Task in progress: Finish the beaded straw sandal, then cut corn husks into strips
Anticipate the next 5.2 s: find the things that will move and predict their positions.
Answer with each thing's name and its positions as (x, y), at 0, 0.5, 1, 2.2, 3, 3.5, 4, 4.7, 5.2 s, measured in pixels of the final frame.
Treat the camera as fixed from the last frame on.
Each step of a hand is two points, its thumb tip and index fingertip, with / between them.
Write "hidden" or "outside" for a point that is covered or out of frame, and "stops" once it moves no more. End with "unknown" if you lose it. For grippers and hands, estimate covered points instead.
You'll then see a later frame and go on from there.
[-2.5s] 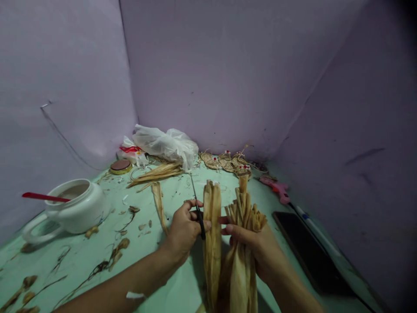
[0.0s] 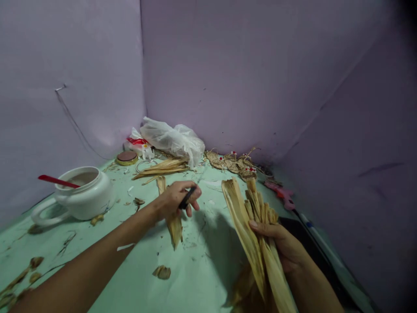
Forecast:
black-handled scissors: (190, 194) (196, 211) (197, 211) (201, 216) (201, 217) (203, 216) (171, 180) (196, 191) (215, 212)
bundle of dried corn husks: (266, 239) (267, 243) (267, 245) (264, 249) (264, 248) (262, 245) (265, 235) (252, 238) (240, 243)
wide dried corn husk: (243, 226) (242, 229) (243, 233) (241, 238) (242, 238) (239, 237) (258, 223) hidden hidden
tapered dried corn husk: (174, 225) (174, 225) (174, 225) (174, 225) (174, 225) (174, 225) (175, 216) (205, 213) (230, 239)
left hand: (200, 194)/(200, 195) (198, 223)/(208, 219) (194, 222)/(206, 219) (198, 230)/(209, 226) (196, 230)/(210, 225) (199, 232)/(210, 226) (175, 190)/(174, 187) (204, 205)/(201, 189) (223, 229)/(219, 210)
right hand: (249, 226)/(243, 226) (247, 229)/(242, 217) (245, 234)/(241, 218) (242, 241)/(234, 223) (243, 236)/(236, 220) (241, 238)/(231, 221) (251, 218)/(249, 217) (241, 220)/(241, 212) (227, 227)/(224, 218)

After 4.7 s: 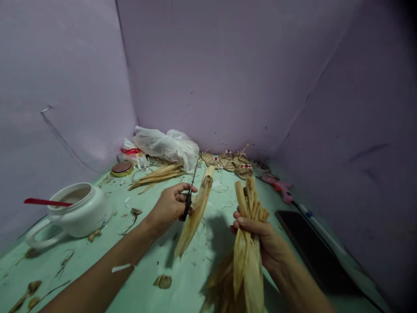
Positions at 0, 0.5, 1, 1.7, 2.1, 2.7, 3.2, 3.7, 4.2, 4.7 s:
black-handled scissors: (190, 196) (210, 214) (183, 187) (195, 219) (203, 222) (202, 222) (202, 224) (201, 225) (181, 190) (183, 192)
bundle of dried corn husks: (249, 237) (236, 243) (240, 238) (270, 236) (260, 238) (258, 241) (261, 239) (262, 240) (262, 238) (255, 240)
tapered dried corn husk: (194, 217) (219, 241) (224, 227) (240, 213) (232, 213) (231, 217) (230, 216) (230, 214) hidden hidden
narrow dried corn husk: (181, 196) (181, 196) (181, 196) (181, 196) (181, 196) (181, 196) (181, 196) (181, 196) (194, 218) (197, 221)
left hand: (198, 209)/(195, 192) (220, 230)/(215, 212) (191, 198)/(186, 189) (195, 231)/(201, 225) (202, 240)/(210, 228) (198, 238)/(211, 227) (199, 246)/(212, 234) (195, 241)/(210, 230) (185, 202)/(185, 190) (186, 199)/(183, 196)
right hand: (236, 219)/(237, 211) (223, 228)/(220, 219) (226, 225)/(227, 221) (249, 216)/(247, 206) (241, 218)/(241, 209) (237, 223)/(236, 210) (240, 221)/(242, 212) (241, 220)/(241, 211) (246, 215)/(245, 205) (242, 223)/(240, 218)

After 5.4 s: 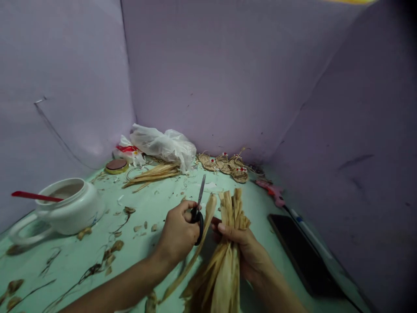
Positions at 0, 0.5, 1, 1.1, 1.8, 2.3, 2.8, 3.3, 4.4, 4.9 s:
black-handled scissors: (198, 210) (193, 208) (195, 221) (196, 220) (195, 219) (197, 219) (197, 221) (177, 194) (165, 166) (178, 174)
bundle of dried corn husks: (229, 243) (233, 243) (255, 240) (252, 241) (253, 244) (253, 246) (254, 248) (278, 235) (282, 231) (281, 233)
narrow dried corn husk: (197, 248) (223, 205) (227, 204) (223, 207) (221, 210) (223, 214) (222, 215) hidden hidden hidden
broad folded corn husk: (156, 171) (156, 171) (156, 171) (156, 171) (156, 171) (156, 171) (156, 171) (156, 171) (169, 168) (186, 179)
browned folded corn husk: (149, 178) (149, 178) (149, 178) (149, 178) (149, 178) (149, 178) (149, 178) (149, 178) (168, 173) (182, 181)
left hand: (209, 225)/(203, 210) (203, 220)/(197, 207) (197, 236)/(202, 228) (198, 238)/(203, 230) (195, 234)/(204, 222) (194, 237)/(205, 223) (197, 236)/(206, 222) (186, 201)/(184, 191) (164, 174)/(162, 165) (170, 178)/(177, 175)
right hand: (220, 226)/(217, 219) (223, 218)/(224, 222) (235, 219)/(242, 219) (233, 224)/(239, 221) (231, 226)/(237, 225) (230, 227)/(235, 226) (230, 230)/(235, 227) (285, 216)/(281, 211) (279, 211)/(274, 209) (278, 212)/(272, 208)

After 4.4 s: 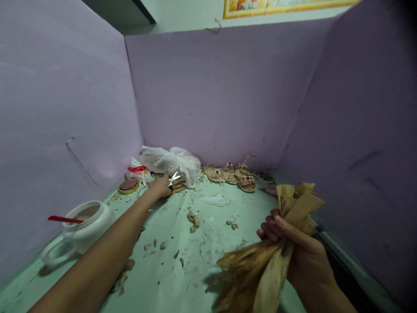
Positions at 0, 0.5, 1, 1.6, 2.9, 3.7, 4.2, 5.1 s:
black-handled scissors: (171, 182) (181, 189) (174, 180) (197, 206) (220, 227) (204, 239) (185, 227) (213, 215)
bundle of dried corn husks: (283, 242) (282, 243) (280, 242) (277, 239) hidden (255, 247) (257, 254) (280, 250)
broad folded corn husk: (175, 183) (188, 193) (207, 212) (207, 212) (207, 212) (207, 212) (207, 212) (219, 221)
browned folded corn husk: (173, 189) (184, 196) (184, 205) stops
thin corn husk strip: hidden (168, 213) (152, 216) stops
left hand: (170, 189)/(168, 181) (174, 194)/(180, 190) (179, 187)/(174, 179) (195, 217)/(194, 208) (231, 234)/(231, 224) (207, 255)/(217, 240) (196, 229)/(197, 218) (207, 217)/(217, 212)
right hand: (277, 220)/(275, 219) (275, 221)/(273, 218) (272, 219)/(271, 219) (269, 218)/(270, 218) unknown

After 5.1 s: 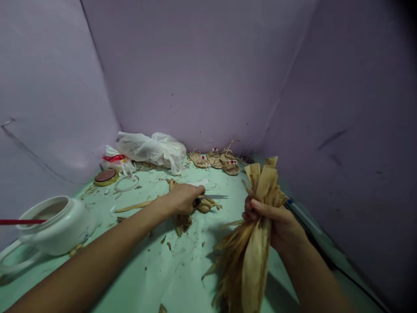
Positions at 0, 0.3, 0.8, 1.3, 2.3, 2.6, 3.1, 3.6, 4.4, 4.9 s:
black-handled scissors: (199, 199) (194, 170) (175, 203) (174, 208) (179, 214) (176, 213) (179, 215) (181, 214) (184, 218) (184, 220)
bundle of dried corn husks: (260, 224) (265, 221) (227, 239) (223, 240) (243, 230) (244, 229) (246, 230) (245, 233) (244, 238) (242, 243)
broad folded corn husk: (205, 204) (201, 177) (200, 221) (196, 208) (214, 198) (213, 199) (215, 200) (213, 202) (211, 211) (210, 216)
left hand: (193, 202)/(203, 196) (193, 177)/(200, 168) (190, 216)/(184, 200) (189, 215)/(180, 199) (182, 225)/(192, 212) (180, 226)/(192, 211) (181, 230)/(189, 213) (182, 232)/(191, 215) (186, 235)/(194, 215) (185, 239)/(195, 217)
right hand: (253, 202)/(253, 204) (256, 200)/(256, 201) (212, 227)/(202, 221) (209, 228)/(204, 231) (225, 212)/(236, 211) (225, 214)/(236, 214) (226, 214)/(238, 212) (225, 220)/(235, 210) (223, 232)/(221, 215) (224, 236)/(221, 222)

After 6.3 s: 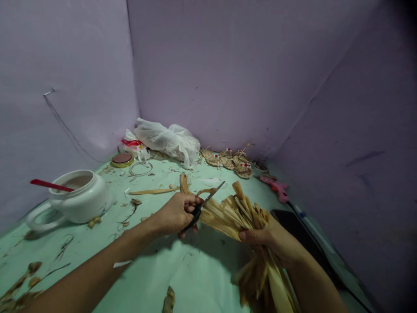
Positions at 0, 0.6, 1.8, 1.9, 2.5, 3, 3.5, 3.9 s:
black-handled scissors: (199, 210) (194, 199) (188, 182) (139, 130) (195, 171) (190, 186) stops
bundle of dried corn husks: (260, 244) (237, 245) (270, 230) (271, 229) (250, 240) (242, 236) (237, 238) (233, 243)
broad folded corn husk: (221, 220) (213, 211) hidden hidden hidden hidden hidden hidden
browned folded corn husk: (184, 184) (184, 184) (192, 192) (160, 145) (217, 210) (216, 205) (213, 205) (210, 205)
left hand: (201, 224)/(207, 210) (206, 206)/(199, 194) (184, 183)/(190, 175) (158, 145)/(153, 128) (204, 180)/(198, 173) (201, 193)/(192, 182) stops
right hand: (241, 238)/(239, 223) (226, 226)/(220, 217) (259, 213)/(257, 206) (262, 211)/(259, 202) (239, 222)/(230, 208) (227, 216)/(222, 215) (226, 223)/(218, 220) (222, 227)/(220, 222)

